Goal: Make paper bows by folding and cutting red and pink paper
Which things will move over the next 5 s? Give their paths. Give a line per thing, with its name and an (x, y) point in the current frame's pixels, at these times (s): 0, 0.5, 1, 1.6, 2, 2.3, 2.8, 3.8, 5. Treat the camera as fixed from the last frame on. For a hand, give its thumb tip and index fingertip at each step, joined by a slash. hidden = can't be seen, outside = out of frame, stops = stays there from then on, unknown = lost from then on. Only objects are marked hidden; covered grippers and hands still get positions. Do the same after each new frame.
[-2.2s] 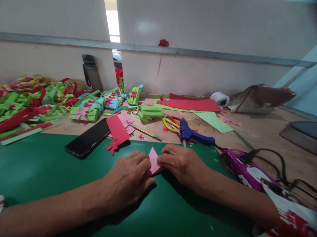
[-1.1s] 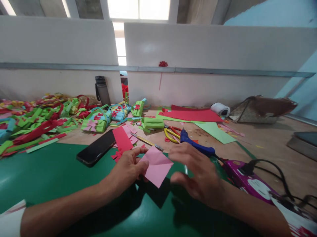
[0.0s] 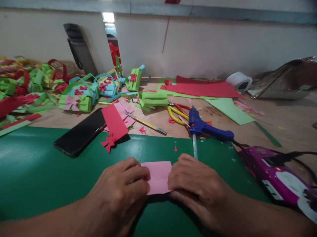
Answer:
small pink paper: (158, 177) (158, 174) (157, 172) (156, 172) (156, 175) (158, 170) (159, 172) stops
left hand: (148, 187)/(153, 197) (147, 175)/(150, 171) (157, 211)/(162, 188) unknown
right hand: (170, 186)/(173, 197) (170, 172)/(163, 164) (170, 169)/(163, 163) (168, 166)/(162, 166) (166, 164)/(162, 171) (171, 167)/(167, 173) (170, 166)/(163, 167) (165, 166)/(160, 172) (165, 164)/(157, 163)

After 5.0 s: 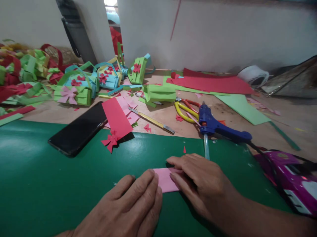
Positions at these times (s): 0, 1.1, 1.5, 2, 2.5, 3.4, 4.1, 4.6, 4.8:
small pink paper: (166, 180) (171, 178) (172, 179) (177, 179) (171, 179) (165, 181) (167, 186) (183, 170) (182, 162)
right hand: (175, 169)/(166, 168) (187, 172)/(185, 168) (187, 170)/(179, 159) (187, 171)/(177, 167) (192, 195)/(175, 180) (199, 205)/(186, 197) (193, 199)/(183, 190) (243, 194)/(209, 171) (226, 184)/(213, 174)

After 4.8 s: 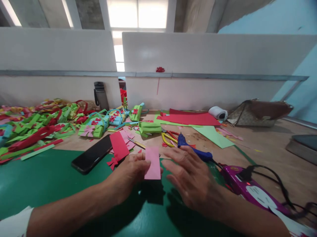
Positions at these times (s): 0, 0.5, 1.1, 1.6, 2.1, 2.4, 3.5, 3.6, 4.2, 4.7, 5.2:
small pink paper: (153, 163) (159, 171) (161, 173) (162, 174) (162, 176) (162, 175) (163, 171) (163, 171) (165, 171) (154, 160) (160, 166)
left hand: (156, 162)/(163, 160) (163, 168)/(161, 173) (169, 173)/(171, 182) (165, 173)/(169, 183) (164, 171)/(166, 187) (160, 170)/(162, 184) (170, 176)/(164, 187) (169, 175)/(163, 184) (161, 172)/(160, 180) (156, 164)/(151, 172) (166, 175)/(165, 178)
right hand: (172, 171)/(162, 163) (164, 177)/(160, 182) (166, 169)/(171, 179) (166, 169)/(170, 180) (165, 170)/(170, 182) (166, 171)/(169, 172) (164, 167)/(168, 178) (163, 166)/(167, 178) (164, 177)/(161, 184) (167, 170)/(169, 180) (163, 172)/(166, 182)

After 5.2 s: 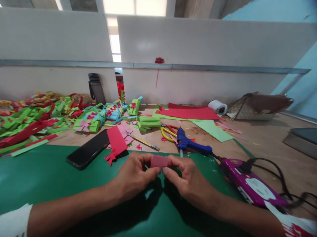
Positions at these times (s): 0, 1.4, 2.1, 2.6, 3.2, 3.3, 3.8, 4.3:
small pink paper: (159, 161) (160, 169) (157, 171) (162, 164) (160, 168) (160, 166) (163, 149) (164, 141)
blue hot glue gun: (187, 142) (187, 142) (187, 142) (187, 142) (187, 142) (187, 142) (187, 142) (200, 136)
left hand: (166, 170)/(165, 172) (158, 166)/(158, 174) (155, 162)/(151, 171) (168, 167)/(159, 179) (163, 166)/(156, 175) (163, 166)/(156, 175) (163, 150)/(158, 159) (165, 141)/(159, 148)
right hand: (162, 167)/(166, 177) (162, 168)/(163, 173) (164, 163)/(164, 168) (165, 161)/(168, 174) (163, 162)/(167, 176) (163, 162)/(166, 176) (189, 145)/(188, 139) (202, 143)/(200, 137)

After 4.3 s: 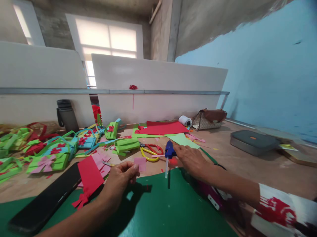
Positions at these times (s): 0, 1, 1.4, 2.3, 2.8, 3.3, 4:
small pink paper: (140, 165) (138, 161) (136, 159) (124, 153) stops
blue hot glue gun: (171, 151) (169, 158) stops
scissors with yellow and red handles: (145, 149) (145, 150) (149, 126) (150, 149) (151, 178) (151, 178) (149, 180)
left hand: (141, 164)/(137, 173) (139, 160)/(135, 168) (137, 158)/(132, 166) (125, 150)/(121, 157) stops
right hand: (175, 157)/(173, 151) (146, 149)/(146, 145) (144, 129)/(145, 128) unknown

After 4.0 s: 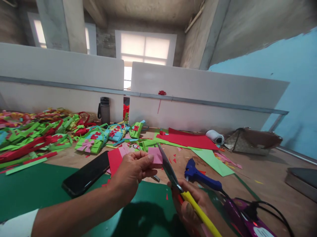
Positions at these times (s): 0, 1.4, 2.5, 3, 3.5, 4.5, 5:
small pink paper: (155, 155) (157, 156) (157, 157) (156, 158) (156, 159) (153, 161) (152, 162)
right hand: (183, 201)/(167, 193) (181, 200)/(168, 193) (185, 203)/(170, 195) (186, 205)/(171, 196) (186, 206)/(169, 196) (184, 209)/(172, 202) (184, 207)/(172, 202)

